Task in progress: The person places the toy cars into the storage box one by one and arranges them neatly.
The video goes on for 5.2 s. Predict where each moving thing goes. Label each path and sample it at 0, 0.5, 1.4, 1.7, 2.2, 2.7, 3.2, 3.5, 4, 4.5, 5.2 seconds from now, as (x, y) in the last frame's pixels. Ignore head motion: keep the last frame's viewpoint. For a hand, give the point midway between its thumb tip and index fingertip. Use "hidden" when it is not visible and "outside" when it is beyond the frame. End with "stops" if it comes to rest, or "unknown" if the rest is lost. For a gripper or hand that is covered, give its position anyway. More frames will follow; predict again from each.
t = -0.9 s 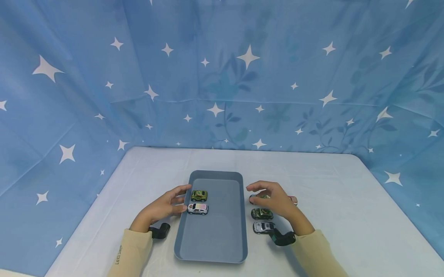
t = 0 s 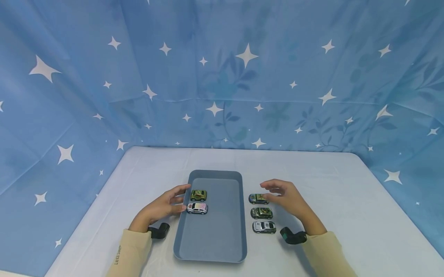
red toy car: (287, 199) (287, 199) (287, 199) (287, 199) (287, 199) (286, 198) (286, 199) (285, 200) (283, 201) (280, 202) (276, 203)
right hand: (266, 191) (272, 191) (285, 193) (287, 195) (289, 200) (290, 201) (290, 203) (290, 204) (286, 204) (284, 205) (278, 205)

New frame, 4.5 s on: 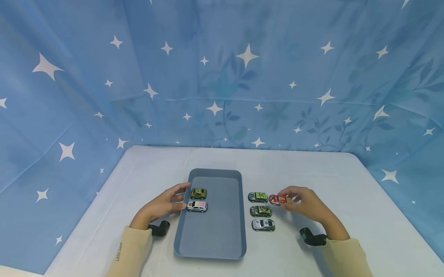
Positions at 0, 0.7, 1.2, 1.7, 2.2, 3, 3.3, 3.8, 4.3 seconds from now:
red toy car: (280, 199) (276, 200) (270, 201) (263, 202) (256, 203) (244, 206) (240, 208) (234, 211) (227, 213)
right hand: (283, 203) (277, 204) (272, 204) (266, 206) (260, 206) (248, 209) (243, 210) (237, 214) (230, 215)

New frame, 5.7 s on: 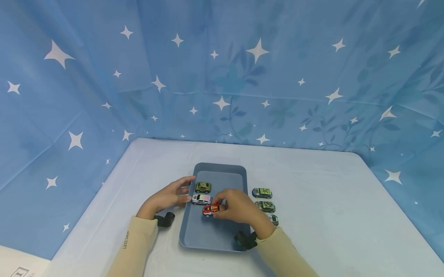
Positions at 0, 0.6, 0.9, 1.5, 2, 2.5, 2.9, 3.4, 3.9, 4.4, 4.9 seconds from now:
red toy car: (214, 209) (208, 211) (207, 211) (204, 213) (200, 216) stops
right hand: (216, 213) (212, 214) (211, 214) (207, 216) (203, 217) (202, 217) (208, 214) (216, 215) (224, 213) (234, 209) (243, 209)

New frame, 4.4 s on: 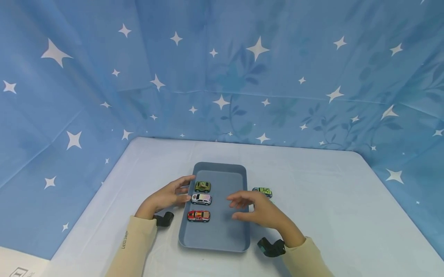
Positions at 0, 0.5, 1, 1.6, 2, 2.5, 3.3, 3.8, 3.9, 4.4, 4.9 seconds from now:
right hand: (233, 209) (243, 209) (252, 210) (263, 213) (268, 215) (269, 217) (269, 220) (270, 222) (270, 221) (270, 218) (269, 213)

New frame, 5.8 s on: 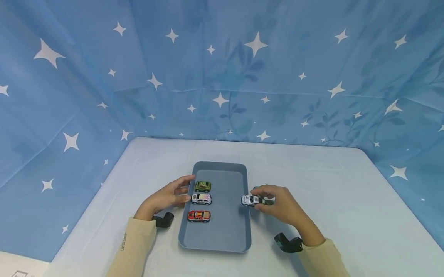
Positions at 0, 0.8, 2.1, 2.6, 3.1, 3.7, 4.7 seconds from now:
white and dark green toy car: (253, 200) (247, 196) (236, 188) (232, 186) (229, 185) (226, 184) (224, 187)
right hand: (256, 202) (250, 197) (239, 190) (236, 187) (232, 185) (229, 185) (227, 189)

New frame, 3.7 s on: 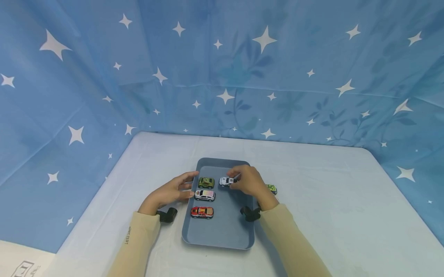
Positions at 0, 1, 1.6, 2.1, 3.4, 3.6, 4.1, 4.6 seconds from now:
right hand: (233, 183) (231, 186) (231, 184) (230, 181) (245, 180) (248, 182) (255, 185) (262, 189)

